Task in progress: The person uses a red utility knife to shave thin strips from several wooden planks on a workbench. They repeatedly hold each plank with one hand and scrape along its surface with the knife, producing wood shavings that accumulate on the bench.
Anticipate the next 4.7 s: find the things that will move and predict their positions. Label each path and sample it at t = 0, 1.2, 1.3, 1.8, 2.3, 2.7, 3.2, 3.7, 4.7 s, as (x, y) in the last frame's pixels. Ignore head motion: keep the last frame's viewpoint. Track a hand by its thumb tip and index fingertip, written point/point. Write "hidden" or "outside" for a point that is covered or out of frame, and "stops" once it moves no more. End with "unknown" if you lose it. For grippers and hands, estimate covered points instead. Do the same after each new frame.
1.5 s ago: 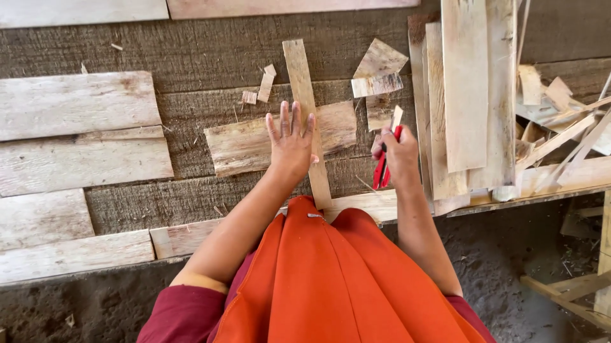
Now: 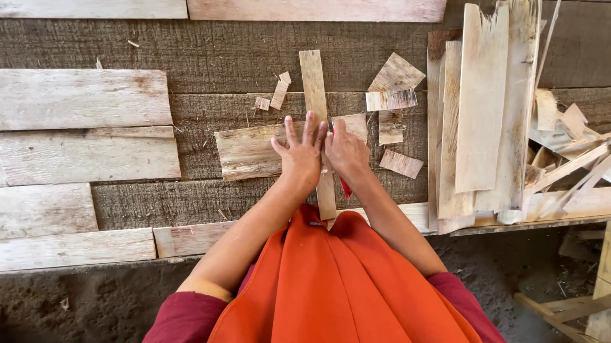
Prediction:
right hand: (330, 134)/(334, 136) (337, 148)/(341, 150) (331, 140)/(337, 141) (322, 138)/(327, 140) (336, 179)/(339, 178) (335, 143)/(338, 144) (325, 135)/(330, 133) (332, 169)/(335, 163) (326, 134)/(332, 134)

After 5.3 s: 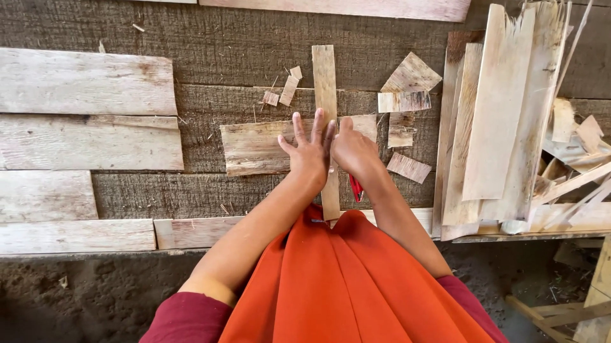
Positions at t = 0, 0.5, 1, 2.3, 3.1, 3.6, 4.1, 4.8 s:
red utility knife: (352, 178) hidden hidden hidden (353, 177) (384, 169) (414, 161) (414, 161)
narrow wooden straightedge strip: (327, 132) (329, 132) (328, 130) (329, 130) (327, 133) (329, 131) (331, 132) (386, 105)
left hand: (326, 169)/(331, 124) (326, 166)/(332, 125) (330, 170)/(331, 124) (324, 159)/(333, 123) (328, 169)/(331, 123) (330, 167)/(333, 124) (321, 148)/(318, 112) (318, 147)/(316, 126)
right hand: (334, 140)/(337, 138) (343, 177)/(344, 172) (344, 190)/(347, 187) (342, 179)/(344, 175) (334, 134)/(341, 134) (340, 182)/(342, 178) (363, 149)/(381, 138) (367, 142)/(374, 131)

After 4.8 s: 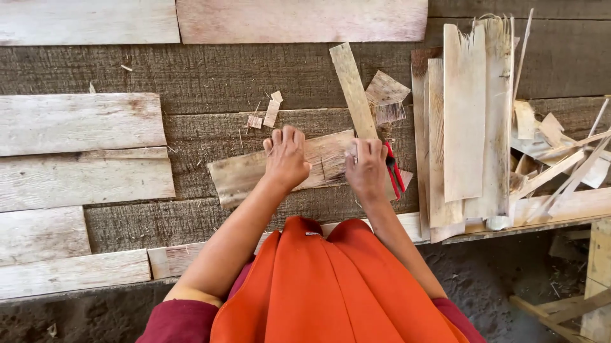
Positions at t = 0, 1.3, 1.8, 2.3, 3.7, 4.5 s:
red utility knife: (393, 170) (390, 153) (389, 151) (334, 192) (339, 201) (361, 167)
wide brown-streaked veneer sheet: (281, 169) (261, 176) (262, 173) (264, 173) (265, 175) (263, 181)
square veneer offcut: (336, 153) (327, 128) stops
left hand: (303, 164)/(299, 144) (304, 143)/(304, 139) (311, 164)/(316, 131) (321, 172)/(314, 138) (324, 175)/(314, 141) (307, 164)/(309, 131)
right hand: (349, 155)/(354, 144) (382, 155)/(390, 147) (378, 153)/(390, 142) (326, 198)/(335, 192) (330, 207)/(339, 201) (324, 157)/(322, 149)

